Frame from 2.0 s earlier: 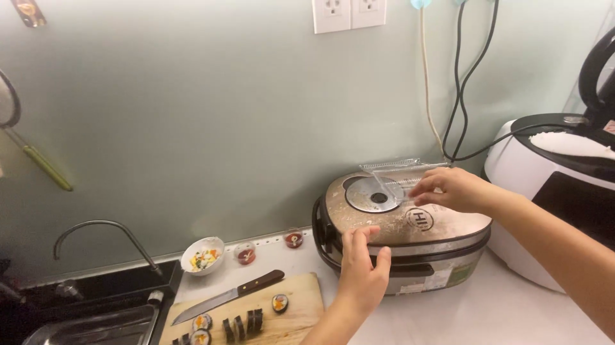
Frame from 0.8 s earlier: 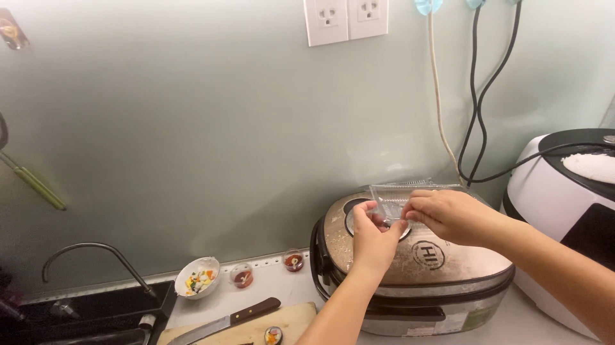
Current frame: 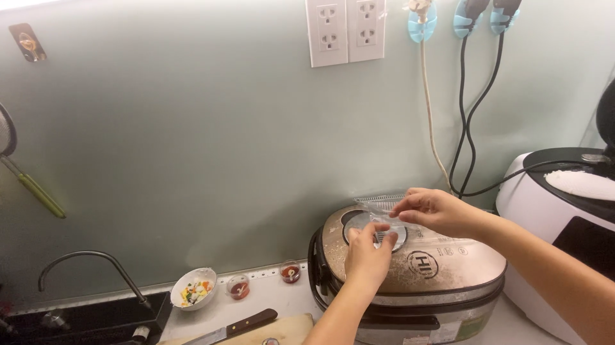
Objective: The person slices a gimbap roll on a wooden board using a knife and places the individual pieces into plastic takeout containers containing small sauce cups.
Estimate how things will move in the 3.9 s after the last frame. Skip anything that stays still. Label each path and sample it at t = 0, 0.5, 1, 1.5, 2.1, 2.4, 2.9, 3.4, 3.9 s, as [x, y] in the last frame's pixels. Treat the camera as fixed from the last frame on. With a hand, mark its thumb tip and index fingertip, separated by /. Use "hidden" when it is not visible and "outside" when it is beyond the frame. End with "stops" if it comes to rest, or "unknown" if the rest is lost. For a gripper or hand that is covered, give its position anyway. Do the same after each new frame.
clear plastic clamshell container: [408, 213] [414, 199] [484, 329] outside outside stops
clear plastic clamshell container: [411, 220] [414, 221] [397, 220] stops
small cup of red sauce: [238, 287] [238, 287] [238, 287] [238, 287] [235, 289] [245, 286] outside outside outside
left hand: [396, 234]/[387, 230] [397, 249]/[381, 244] [394, 271]/[369, 231] outside/[285, 303] outside outside outside outside outside
right hand: [400, 217]/[392, 218] [403, 199]/[397, 193] outside outside [243, 283]/[257, 278] [258, 283]/[260, 287] outside outside outside/[222, 336]

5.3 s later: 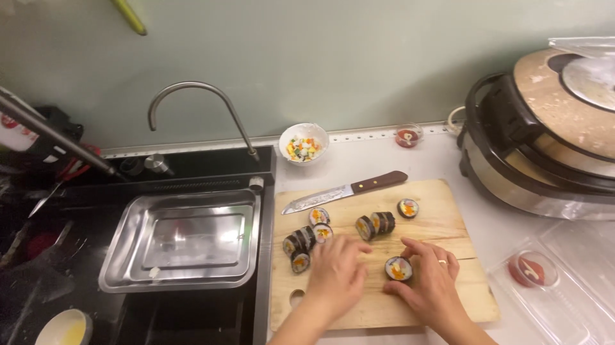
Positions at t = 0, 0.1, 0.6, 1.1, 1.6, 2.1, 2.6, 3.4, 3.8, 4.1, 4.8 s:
gimbap slice: [398, 268] [404, 274] [425, 274] outside outside hidden hidden hidden hidden outside outside
gimbap slice: [322, 233] [322, 233] [322, 233] [322, 233] [322, 233] [322, 233] [322, 233] [321, 236] [372, 250] [549, 297] [558, 336]
left hand: [363, 266]/[366, 252] [378, 281]/[379, 260] [418, 285]/[425, 259] outside/[574, 314] outside/[572, 326] [419, 278]/[419, 267] [351, 284]/[348, 275] [340, 285]/[336, 274] [349, 284]/[347, 275] [477, 306]/[479, 296] [542, 336]/[549, 325]
right hand: [387, 289]/[405, 240] [395, 295]/[416, 242] [439, 296]/[452, 247] outside/[604, 317] outside/[581, 321] [461, 273]/[454, 245] [376, 237]/[342, 211] [331, 243]/[305, 208] [372, 264]/[378, 206] [543, 311]/[600, 259] outside/[613, 314]

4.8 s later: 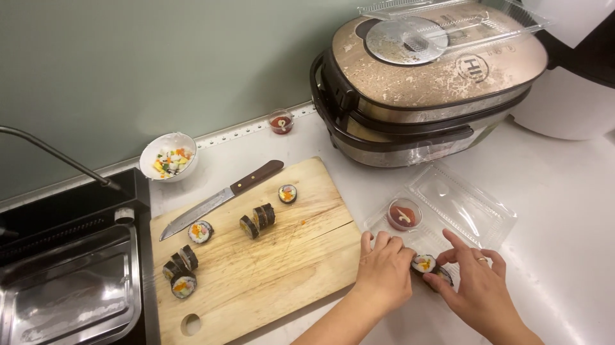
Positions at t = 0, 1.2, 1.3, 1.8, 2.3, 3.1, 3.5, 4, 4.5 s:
left hand: [405, 270]/[410, 258] [407, 267]/[410, 235] [409, 268]/[413, 237] [411, 270]/[423, 246] [412, 268]/[421, 247] [414, 264]/[422, 237] [416, 268]/[426, 238] [420, 268]/[426, 234] [417, 275]/[434, 232]
right hand: [425, 277]/[447, 232] [424, 275]/[436, 231] [423, 275]/[435, 232] [435, 249]/[438, 228] [427, 272]/[433, 228] [432, 275]/[417, 251] [436, 277]/[422, 260] [434, 277]/[423, 244] [440, 280]/[435, 239]

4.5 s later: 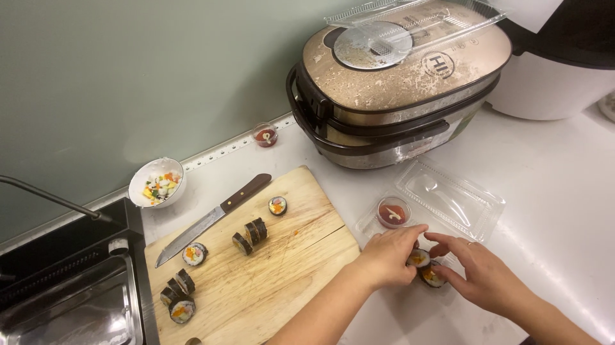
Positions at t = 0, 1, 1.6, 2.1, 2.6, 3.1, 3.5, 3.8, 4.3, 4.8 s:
gimbap slice: [194, 254] [194, 254] [185, 256] [232, 230] [403, 251] [400, 251] [396, 253] [393, 254] [387, 257] [387, 257]
gimbap slice: [252, 233] [252, 233] [252, 233] [252, 233] [252, 233] [252, 233] [252, 233] [252, 233] [253, 237] [317, 253]
left hand: [411, 269]/[423, 225] [327, 263]/[321, 262] [111, 326]/[109, 306] [199, 271]/[198, 248] [389, 257]/[388, 232] [391, 259]/[387, 231] [338, 259]/[340, 241] [231, 270]/[228, 261] [240, 276]/[239, 264] [275, 282]/[272, 273]
right hand: [434, 272]/[424, 232] [371, 244]/[369, 237] [188, 271]/[170, 238] [233, 244]/[233, 202] [400, 264]/[409, 222] [405, 266]/[407, 224] [366, 251]/[367, 221] [261, 246]/[244, 213] [249, 250]/[219, 226] [302, 275]/[305, 225]

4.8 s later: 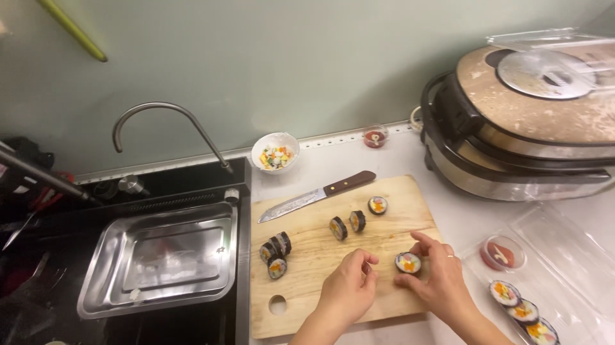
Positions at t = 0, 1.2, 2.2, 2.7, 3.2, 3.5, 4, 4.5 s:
clear plastic clamshell container: [543, 273] [543, 273] [543, 273] [543, 273] [543, 273] [543, 273] [543, 273] [538, 286]
gimbap slice: [407, 263] [492, 280] [492, 280] [492, 280] [492, 280] [492, 280] [492, 280] [485, 283]
gimbap slice: [357, 221] [357, 221] [356, 223] [373, 238] [479, 265] [478, 263] [480, 265] [459, 266]
left hand: [375, 274]/[371, 265] [484, 277]/[487, 253] [347, 264]/[351, 256] [364, 259]/[363, 242] [466, 265]/[470, 254] [467, 263]/[470, 253] [468, 259]/[468, 244] [465, 251]/[465, 245]
right hand: [397, 277]/[414, 231] [501, 292]/[528, 266] [357, 227]/[343, 202] [382, 251]/[378, 218] [485, 278]/[504, 249] [485, 277]/[500, 251] [503, 281]/[504, 264] [600, 315]/outside

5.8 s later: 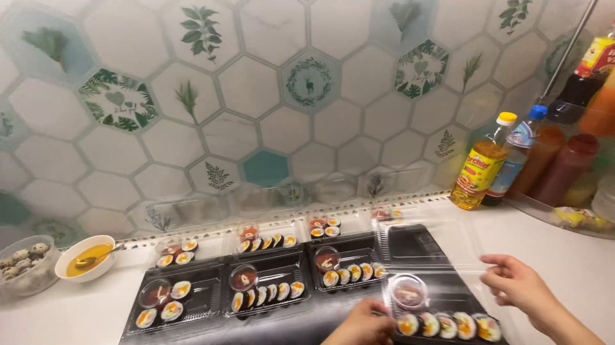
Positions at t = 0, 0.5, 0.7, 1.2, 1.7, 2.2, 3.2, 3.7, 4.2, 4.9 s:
clear plastic clamshell container: [437, 287] [454, 289] [452, 288] [435, 281] [422, 258] [423, 252] hidden hidden hidden hidden
small cup of red sauce: [407, 292] [433, 307] [431, 308] [421, 302] [401, 261] [401, 257] hidden hidden hidden hidden
gimbap slice: [487, 328] hidden hidden hidden [457, 275] [455, 265] hidden hidden hidden hidden
gimbap slice: [464, 326] hidden hidden hidden [442, 278] [441, 269] hidden hidden hidden hidden
gimbap slice: [446, 327] hidden hidden hidden [430, 281] [431, 273] hidden hidden hidden hidden
gimbap slice: [429, 325] hidden hidden hidden [418, 283] [421, 276] hidden hidden hidden hidden
gimbap slice: [407, 325] hidden hidden hidden [403, 288] [408, 283] hidden hidden hidden hidden
left hand: [395, 322]/[387, 311] [416, 303]/[406, 308] [399, 240]/[393, 229] [391, 224]/[389, 214] [391, 226]/[391, 219] [394, 229]/[389, 222] outside unknown
right hand: [481, 275]/[480, 262] [499, 292]/[494, 280] [493, 289]/[491, 281] [472, 271]/[469, 269] [448, 239]/[449, 239] [441, 231]/[443, 229] outside unknown

